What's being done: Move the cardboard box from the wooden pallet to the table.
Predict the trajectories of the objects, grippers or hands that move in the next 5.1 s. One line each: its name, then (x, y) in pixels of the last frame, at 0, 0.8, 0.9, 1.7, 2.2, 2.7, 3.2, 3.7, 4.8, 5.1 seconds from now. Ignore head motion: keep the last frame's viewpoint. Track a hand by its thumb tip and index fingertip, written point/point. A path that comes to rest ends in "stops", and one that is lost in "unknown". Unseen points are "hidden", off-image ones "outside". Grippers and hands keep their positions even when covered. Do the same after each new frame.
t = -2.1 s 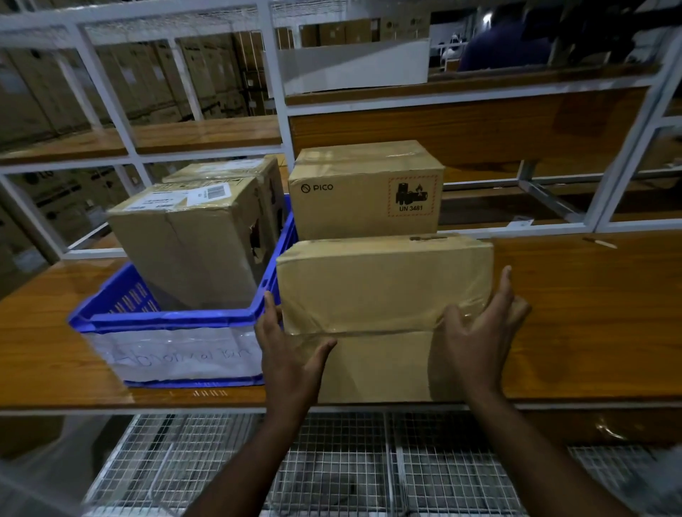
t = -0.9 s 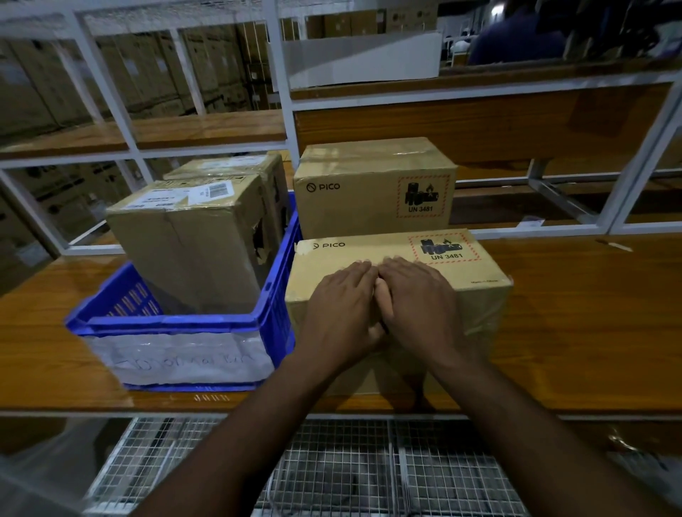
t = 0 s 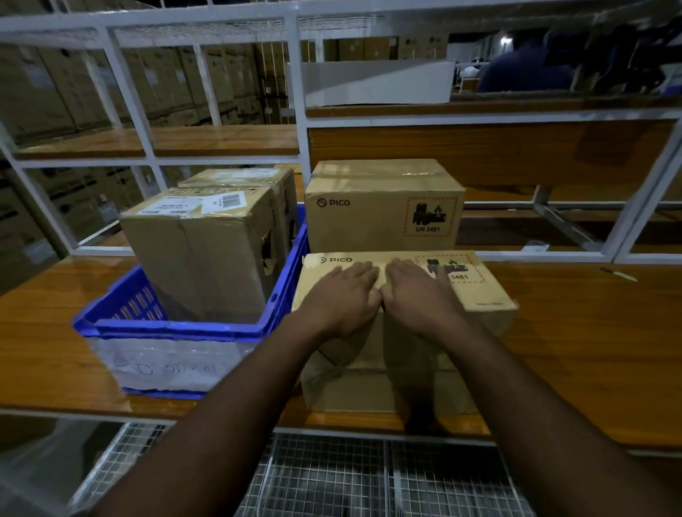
PICO cardboard box with shipping labels: (399, 325) (400, 327) (402, 328) (398, 326) (404, 329) (415, 306) (385, 318) stops
left hand: (377, 286)/(374, 264) (357, 276)/(347, 250) (355, 277)/(346, 252) (346, 296)/(336, 285) (361, 330)/(335, 278) (350, 336)/(328, 303) (347, 346)/(319, 308) (348, 292)/(339, 261) (373, 255)/(371, 229) (377, 254)/(374, 226)
right hand: (383, 281)/(388, 265) (403, 271)/(423, 259) (413, 272)/(434, 259) (461, 298)/(464, 287) (471, 338)/(491, 329) (497, 276)/(510, 256) (348, 298)/(353, 258) (360, 280)/(367, 261) (382, 248)/(383, 237) (380, 250)/(377, 231)

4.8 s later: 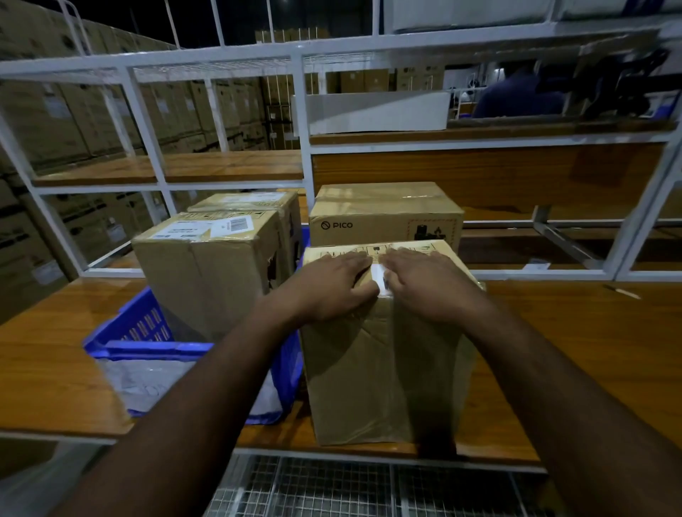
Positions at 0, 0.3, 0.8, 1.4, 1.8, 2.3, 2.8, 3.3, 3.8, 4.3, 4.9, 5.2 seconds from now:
PICO cardboard box with shipping labels: (389, 339) (389, 336) (389, 340) (391, 341) (407, 331) (417, 397) (391, 334) (385, 321) (380, 315) stops
left hand: (376, 277)/(373, 251) (379, 275)/(376, 248) (347, 270)/(339, 244) (331, 402)/(325, 374) (330, 394)/(322, 363) (323, 386)/(324, 348) (306, 297)/(309, 286) (396, 337)/(358, 267) (371, 308)/(358, 269) (365, 302)/(362, 261) (357, 271)/(338, 255) (358, 263)/(357, 246)
right hand: (384, 270)/(385, 258) (382, 272)/(379, 253) (428, 265)/(425, 260) (445, 392)/(446, 389) (541, 369)/(495, 341) (535, 339)/(506, 319) (454, 307)/(483, 258) (410, 300)/(419, 267) (399, 308)/(408, 275) (370, 294)/(371, 265) (387, 261)/(421, 272) (365, 260)/(378, 244)

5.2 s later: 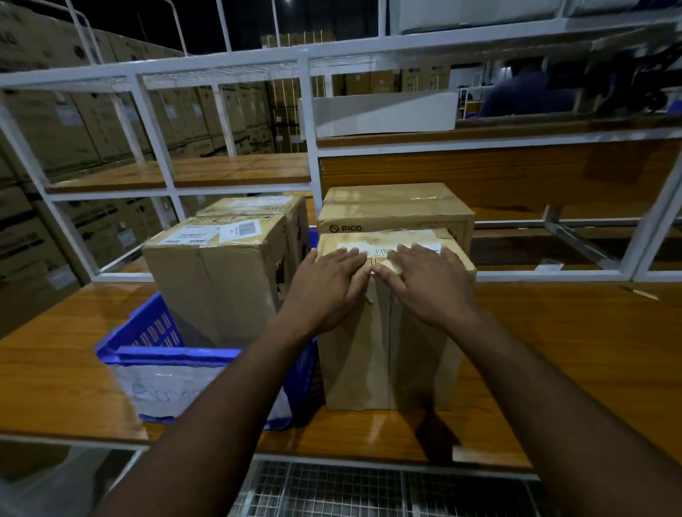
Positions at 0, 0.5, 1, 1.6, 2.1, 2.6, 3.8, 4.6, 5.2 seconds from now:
PICO cardboard box with shipping labels: (391, 317) (394, 318) (440, 306) (517, 328) (616, 337) (584, 311) (549, 273) (550, 271) (563, 280)
left hand: (368, 267)/(366, 250) (282, 283)/(288, 272) (324, 339)/(336, 350) (435, 358)/(428, 339) (552, 375)/(502, 308) (530, 336)/(519, 300) (524, 317)/(521, 275) (523, 313)/(518, 267) (465, 358)/(456, 321)
right hand: (375, 264)/(388, 247) (380, 300)/(399, 250) (462, 295)/(491, 255) (645, 338)/(641, 328) outside (637, 299)/(628, 311) (555, 286)/(559, 273) (533, 300)/(541, 276) (470, 340)/(463, 317)

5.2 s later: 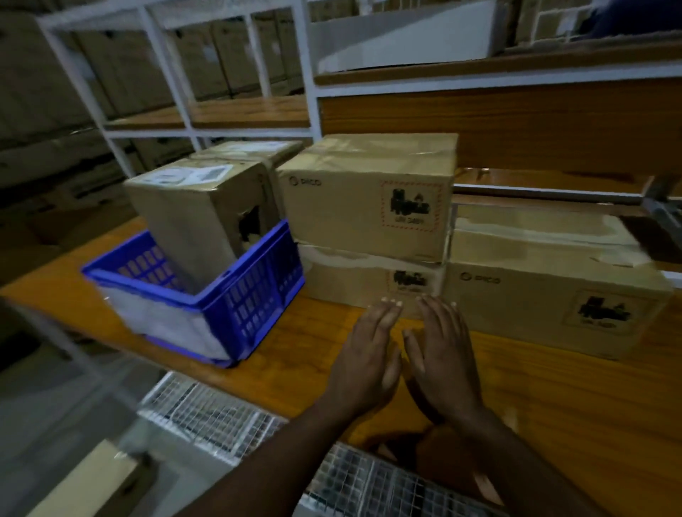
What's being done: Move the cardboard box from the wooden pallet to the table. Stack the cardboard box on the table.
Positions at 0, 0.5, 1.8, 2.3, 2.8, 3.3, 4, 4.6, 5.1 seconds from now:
taped PICO cardboard box: (94, 488) (94, 488) (94, 488) (94, 488) (94, 488) (92, 496) (37, 472) outside outside
left hand: (400, 348)/(398, 305) (171, 480)/(156, 433) outside outside (7, 493)/outside outside outside outside outside
right hand: (408, 329)/(417, 301) (191, 445)/(207, 409) outside outside (41, 458)/(50, 445) (107, 470)/(120, 454) (47, 425)/(67, 414) outside outside

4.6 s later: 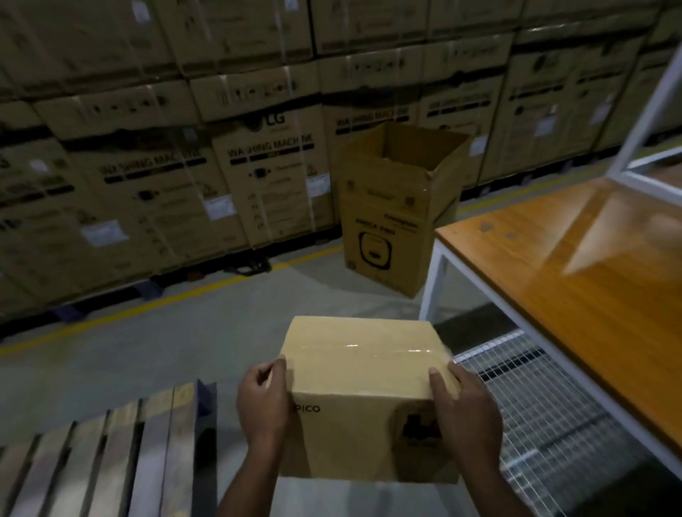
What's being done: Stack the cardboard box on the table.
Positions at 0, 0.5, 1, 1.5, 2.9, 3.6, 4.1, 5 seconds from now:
taped PICO cardboard box: (368, 397) outside hidden hidden hidden hidden hidden hidden
left hand: (277, 356)/(282, 366) (257, 437)/(271, 501) unknown
right hand: (432, 369)/(446, 363) outside unknown

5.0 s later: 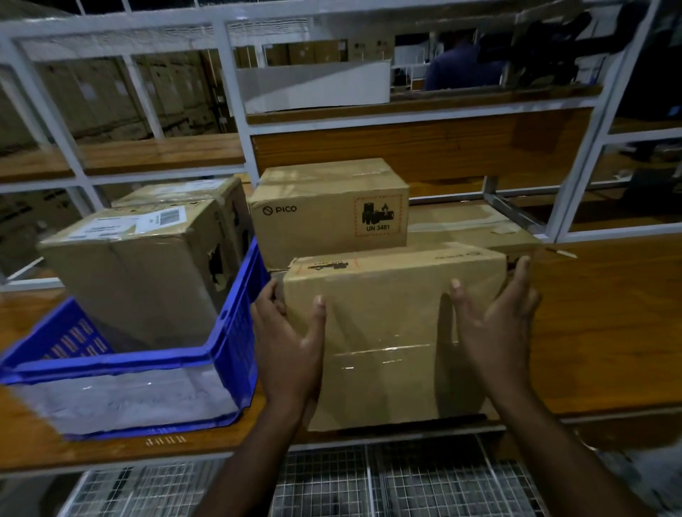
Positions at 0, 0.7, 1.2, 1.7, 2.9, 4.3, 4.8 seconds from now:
left hand: (319, 296)/(279, 277) (372, 304)/(359, 282) (358, 278)/(363, 274) (341, 284)/(320, 255) (330, 331)/(280, 292) (373, 339)/(367, 323) (349, 309)/(333, 284)
right hand: (454, 282)/(529, 252) (400, 303)/(401, 289) (362, 279)/(357, 277) (412, 269)/(414, 271) (464, 281)/(513, 247) (380, 330)/(377, 326) (392, 310)/(414, 301)

